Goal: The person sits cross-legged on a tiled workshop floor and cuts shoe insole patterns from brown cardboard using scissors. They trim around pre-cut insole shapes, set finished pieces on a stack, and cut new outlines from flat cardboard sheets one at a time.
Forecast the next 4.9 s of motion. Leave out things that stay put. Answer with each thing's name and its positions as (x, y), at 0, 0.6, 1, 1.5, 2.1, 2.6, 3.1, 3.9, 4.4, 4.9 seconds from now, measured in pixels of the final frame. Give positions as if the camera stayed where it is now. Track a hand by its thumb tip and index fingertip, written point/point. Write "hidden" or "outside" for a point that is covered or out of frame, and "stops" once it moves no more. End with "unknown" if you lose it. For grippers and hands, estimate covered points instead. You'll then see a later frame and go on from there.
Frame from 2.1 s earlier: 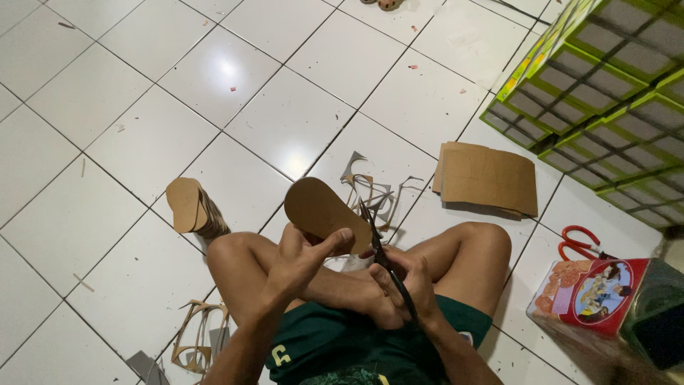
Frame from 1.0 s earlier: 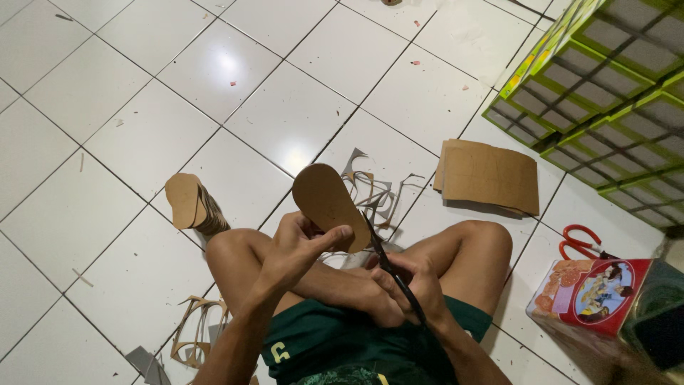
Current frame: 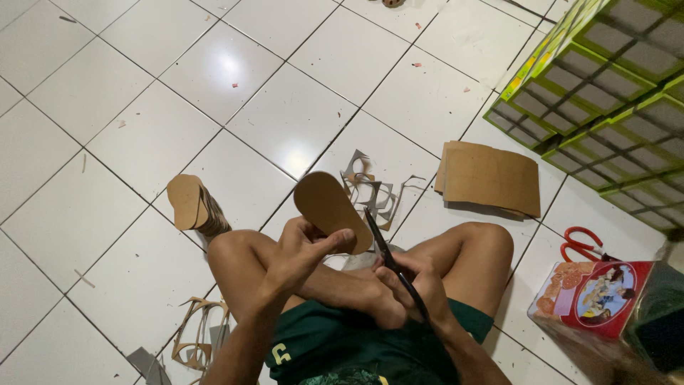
black scissors: (388, 258) (402, 265) (397, 274) (401, 281) (412, 265) (396, 271) (397, 280) (393, 265) (386, 255) (365, 261)
cardboard insole: (331, 212) (315, 233) (317, 241) (316, 244) (312, 238) (319, 252) (317, 254) (348, 274) (337, 270) (184, 202)
left hand: (347, 235)/(349, 228) (340, 243)/(342, 228) (346, 255)/(335, 236) (347, 261)/(338, 242) (338, 248)/(338, 239) (338, 252)/(346, 244) (340, 255)/(341, 240) (349, 277)/(333, 248) (313, 253)/(318, 242) (190, 199)/(180, 201)
right hand: (377, 271)/(377, 271) (385, 283)/(400, 249) (385, 297)/(395, 259) (386, 304)/(394, 272) (394, 285)/(404, 257) (383, 292)/(399, 260) (381, 304)/(393, 269) (367, 285)/(372, 265) (369, 262)/(365, 252) (349, 266)/(348, 260)

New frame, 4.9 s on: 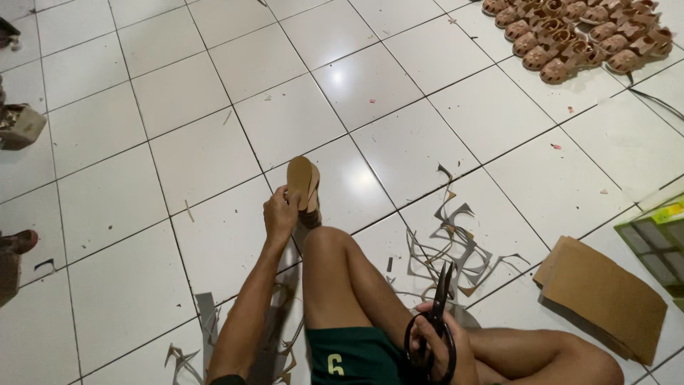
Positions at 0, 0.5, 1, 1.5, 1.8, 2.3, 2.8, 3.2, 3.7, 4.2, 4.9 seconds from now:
black scissors: (437, 319) (428, 318) (465, 314) (457, 312) (458, 311) (460, 307) (457, 305) (455, 304) (533, 309) (516, 299) (474, 288)
bunch of cardboard offcuts: (451, 244) (451, 244) (451, 244) (451, 244) (451, 244) (451, 244) (451, 244) (451, 244) (451, 244) (443, 238) (392, 257)
left hand: (305, 182)/(294, 179) (322, 188)/(292, 159) (405, 262)/(400, 256) (450, 313)/(447, 291) (448, 315)/(447, 292) (454, 313)/(454, 289) (450, 312)/(450, 294) (451, 311)/(449, 297) (472, 285)/(508, 249) (469, 253)/(485, 245) (403, 244)/(399, 236)
right hand: (419, 315)/(418, 308) (406, 313)/(406, 304) (443, 292)/(442, 291) (436, 285)/(435, 286) (436, 289)/(434, 294) (432, 275)/(438, 276) (430, 280)/(432, 287) (432, 282)/(435, 289) (529, 274)/(522, 270) (509, 269)/(503, 268) (453, 260)/(454, 263)

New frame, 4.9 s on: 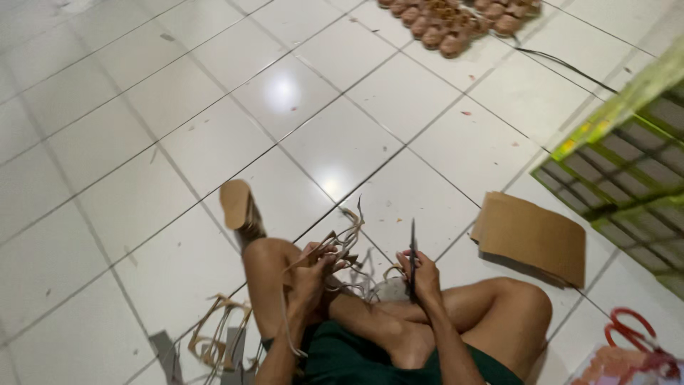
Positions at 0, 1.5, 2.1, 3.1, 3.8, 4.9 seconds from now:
black scissors: (413, 260) (405, 262) (397, 251) (498, 250) (510, 290) (416, 318)
bunch of cardboard offcuts: (331, 253) (208, 382) (230, 337) stops
brown cardboard sheet: (533, 237) (533, 237) (533, 237) (527, 230) (424, 242) (391, 195)
left hand: (337, 238)/(332, 232) (236, 362)/(236, 363) (376, 258)/(380, 233) (335, 245)/(335, 236) (383, 248)/(381, 249) (363, 223)/(361, 206)
right hand: (388, 240)/(392, 242) (380, 257)/(394, 245) (367, 246)/(380, 237) (497, 217)/(508, 226) (501, 269)/(499, 269) (402, 322)/(409, 310)

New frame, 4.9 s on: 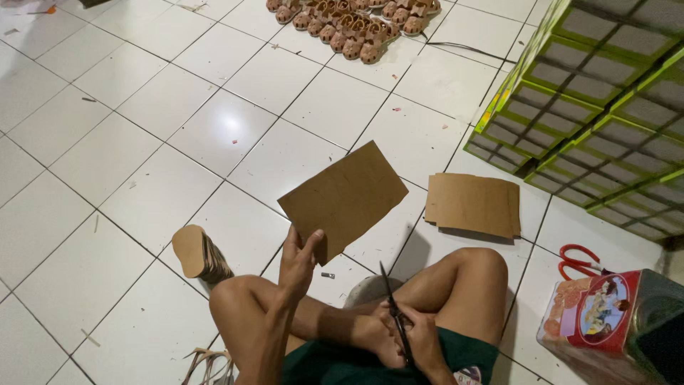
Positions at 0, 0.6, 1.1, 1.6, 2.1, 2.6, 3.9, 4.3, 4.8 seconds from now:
black scissors: (393, 308) (378, 289) (376, 285) (383, 291) (384, 289) (385, 291) stops
brown cardboard sheet: (344, 200) (368, 191) (377, 205) (380, 209) (384, 220) (386, 222) (388, 226) (390, 227) (396, 236)
left hand: (320, 233)/(315, 218) (323, 234)/(320, 229) (336, 244)/(333, 240) (341, 249)/(340, 241) (342, 251)/(333, 228) (346, 255)/(337, 232) (344, 253)/(338, 234) (346, 256)/(342, 235) (346, 254)/(345, 242)
right hand: (381, 315)/(386, 303) (371, 297)/(366, 278) (368, 296)/(366, 275) (371, 297)/(375, 296) (374, 297)/(371, 294) (378, 301)/(375, 300) (378, 301)/(377, 295) stops

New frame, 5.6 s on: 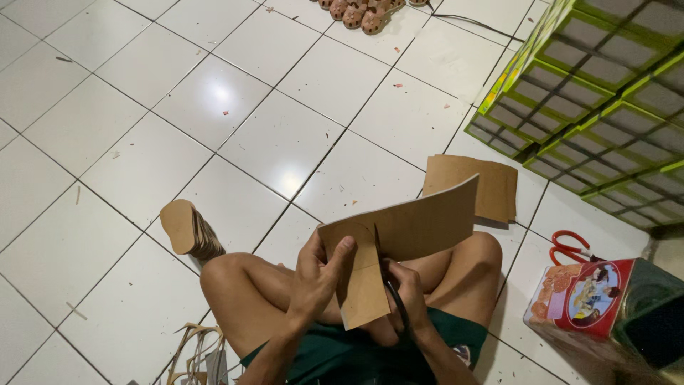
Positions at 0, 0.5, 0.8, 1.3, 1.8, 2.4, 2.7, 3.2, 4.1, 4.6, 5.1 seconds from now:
black scissors: (386, 275) (384, 274) (384, 272) (384, 274) (385, 274) (388, 277) (386, 277) (385, 275) (371, 247) (374, 249) (378, 253)
brown cardboard sheet: (400, 231) (401, 238) (404, 243) (407, 248) (407, 250) (406, 254) (406, 258) (405, 259) (385, 233) (389, 238) (391, 244)
left hand: (348, 240)/(350, 231) (353, 246)/(353, 241) (354, 245)/(354, 240) (354, 247)/(354, 241) (354, 245)/(354, 240) (360, 250)/(360, 251) (361, 251)/(358, 255) (352, 239)/(355, 240) (351, 236)/(327, 208) (353, 240)/(331, 210) (352, 242)/(335, 208)
right hand: (370, 278)/(371, 275) (375, 278)/(369, 273) (375, 280)/(374, 282) (377, 283)/(381, 288) (378, 285)/(376, 282) (378, 285)/(376, 287) (379, 288)/(380, 292) (379, 286)/(382, 292) (359, 258)/(361, 259) (364, 259)/(369, 269) (367, 262)/(367, 263)

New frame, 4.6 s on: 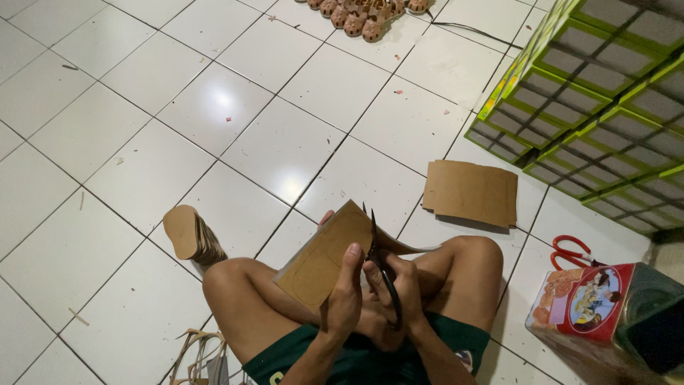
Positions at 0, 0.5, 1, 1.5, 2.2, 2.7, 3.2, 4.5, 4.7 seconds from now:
black scissors: (375, 255) (379, 259) (380, 255) (381, 258) (380, 257) (380, 260) (382, 266) stops
small cardboard piece with insole outline: hidden hidden (323, 252) (323, 250) (325, 248) (324, 243) (324, 235) (330, 222) (331, 221)
left hand: (355, 245)/(333, 216) (354, 247)/(337, 214) (352, 253)/(347, 228) (350, 253)/(346, 229) (353, 250)/(359, 248) (349, 249)/(354, 254) (349, 252)/(349, 257) (347, 243)/(343, 239) (348, 243)/(340, 237)
right hand: (365, 264)/(370, 274) (368, 268)/(368, 268) (367, 262)/(366, 264) (372, 270)/(367, 266) (368, 267)/(367, 261) (370, 271)/(370, 270) (373, 274)/(370, 273) stops

